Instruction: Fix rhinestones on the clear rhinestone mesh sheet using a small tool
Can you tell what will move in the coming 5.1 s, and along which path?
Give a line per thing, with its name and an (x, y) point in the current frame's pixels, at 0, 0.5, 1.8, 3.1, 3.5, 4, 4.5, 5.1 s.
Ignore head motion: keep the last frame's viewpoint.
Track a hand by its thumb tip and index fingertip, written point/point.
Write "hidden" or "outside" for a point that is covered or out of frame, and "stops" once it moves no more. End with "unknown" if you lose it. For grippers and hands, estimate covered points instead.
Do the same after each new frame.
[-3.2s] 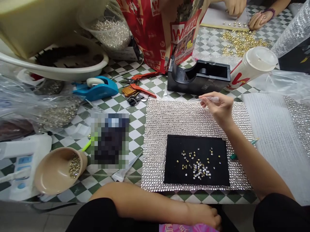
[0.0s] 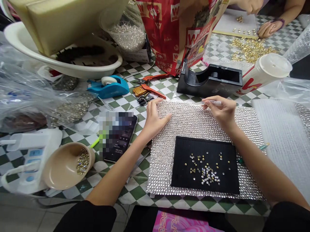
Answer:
small white pen-like tool: (211, 103) (213, 102) (207, 103) (205, 102) (205, 102) (204, 101) (203, 102) (200, 102)
right hand: (205, 102)/(203, 102) (206, 101)/(204, 102) (202, 101)/(200, 101) (199, 101)/(197, 102) (199, 101)/(198, 101) (198, 101)/(197, 100) (197, 101)/(195, 102) (195, 100)/(193, 101)

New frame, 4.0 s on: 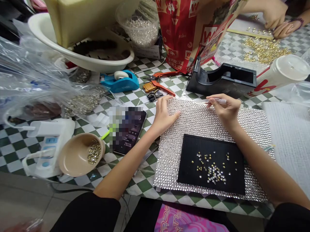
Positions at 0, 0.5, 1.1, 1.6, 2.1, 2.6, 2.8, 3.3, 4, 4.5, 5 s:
small white pen-like tool: (215, 101) (213, 101) (211, 100) (211, 101) (212, 98) (210, 99) (210, 100) (209, 99) (208, 99) (206, 95) (206, 97)
right hand: (208, 100)/(207, 99) (208, 100)/(205, 100) (206, 99)/(204, 99) (206, 99)/(204, 99) (208, 96)/(206, 96) (204, 98)/(202, 98) (203, 98)/(201, 98) (203, 97)/(202, 97) (202, 97)/(200, 98) (201, 93)/(200, 94) (200, 96)/(199, 96)

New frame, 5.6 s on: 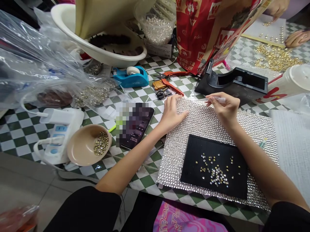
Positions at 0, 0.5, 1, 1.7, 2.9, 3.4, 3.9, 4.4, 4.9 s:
small white pen-like tool: (213, 99) (213, 100) (212, 99) (212, 99) (210, 98) (207, 98) (207, 98) (205, 96) (204, 97)
right hand: (209, 97)/(207, 98) (207, 99)/(206, 99) (207, 97)/(205, 98) (207, 97)/(205, 99) (206, 95)/(204, 97) (203, 96)/(201, 97) (202, 96)/(201, 98) (201, 94)/(199, 95) (200, 95)/(199, 97)

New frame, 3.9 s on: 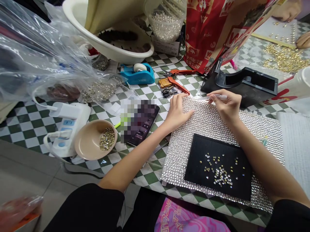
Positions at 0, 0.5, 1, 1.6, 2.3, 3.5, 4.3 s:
small white pen-like tool: (214, 97) (212, 96) (211, 96) (210, 95) (210, 95) (208, 93) (207, 93)
right hand: (209, 95)/(208, 97) (208, 93)/(206, 94) (207, 94)/(205, 96) (206, 93)/(204, 94) (206, 94)/(205, 95) (203, 90)/(202, 92) (202, 91)/(201, 93)

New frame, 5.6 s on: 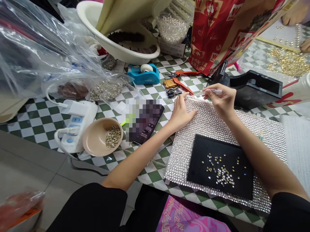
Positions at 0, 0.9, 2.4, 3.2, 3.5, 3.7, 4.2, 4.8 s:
small white pen-like tool: (210, 92) (207, 93) (208, 94) (210, 96) (210, 95) (212, 95) (212, 96) (214, 97)
right hand: (204, 90)/(203, 92) (202, 91)/(202, 93) (203, 92)/(202, 95) (205, 93)/(204, 95) (205, 93)/(204, 96) (207, 92)/(205, 95) (207, 93)/(206, 96) (209, 94)/(208, 97)

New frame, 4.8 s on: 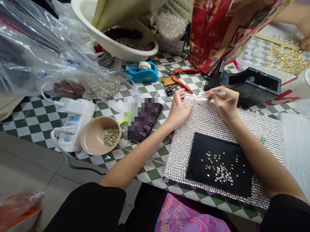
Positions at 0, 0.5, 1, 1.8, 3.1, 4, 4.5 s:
small white pen-like tool: (213, 95) (216, 95) (214, 96) (217, 96) (221, 98) stops
right hand: (208, 92)/(207, 94) (210, 92)/(210, 94) (209, 93)/(208, 96) (212, 94)/(211, 96) (216, 93)/(215, 97) stops

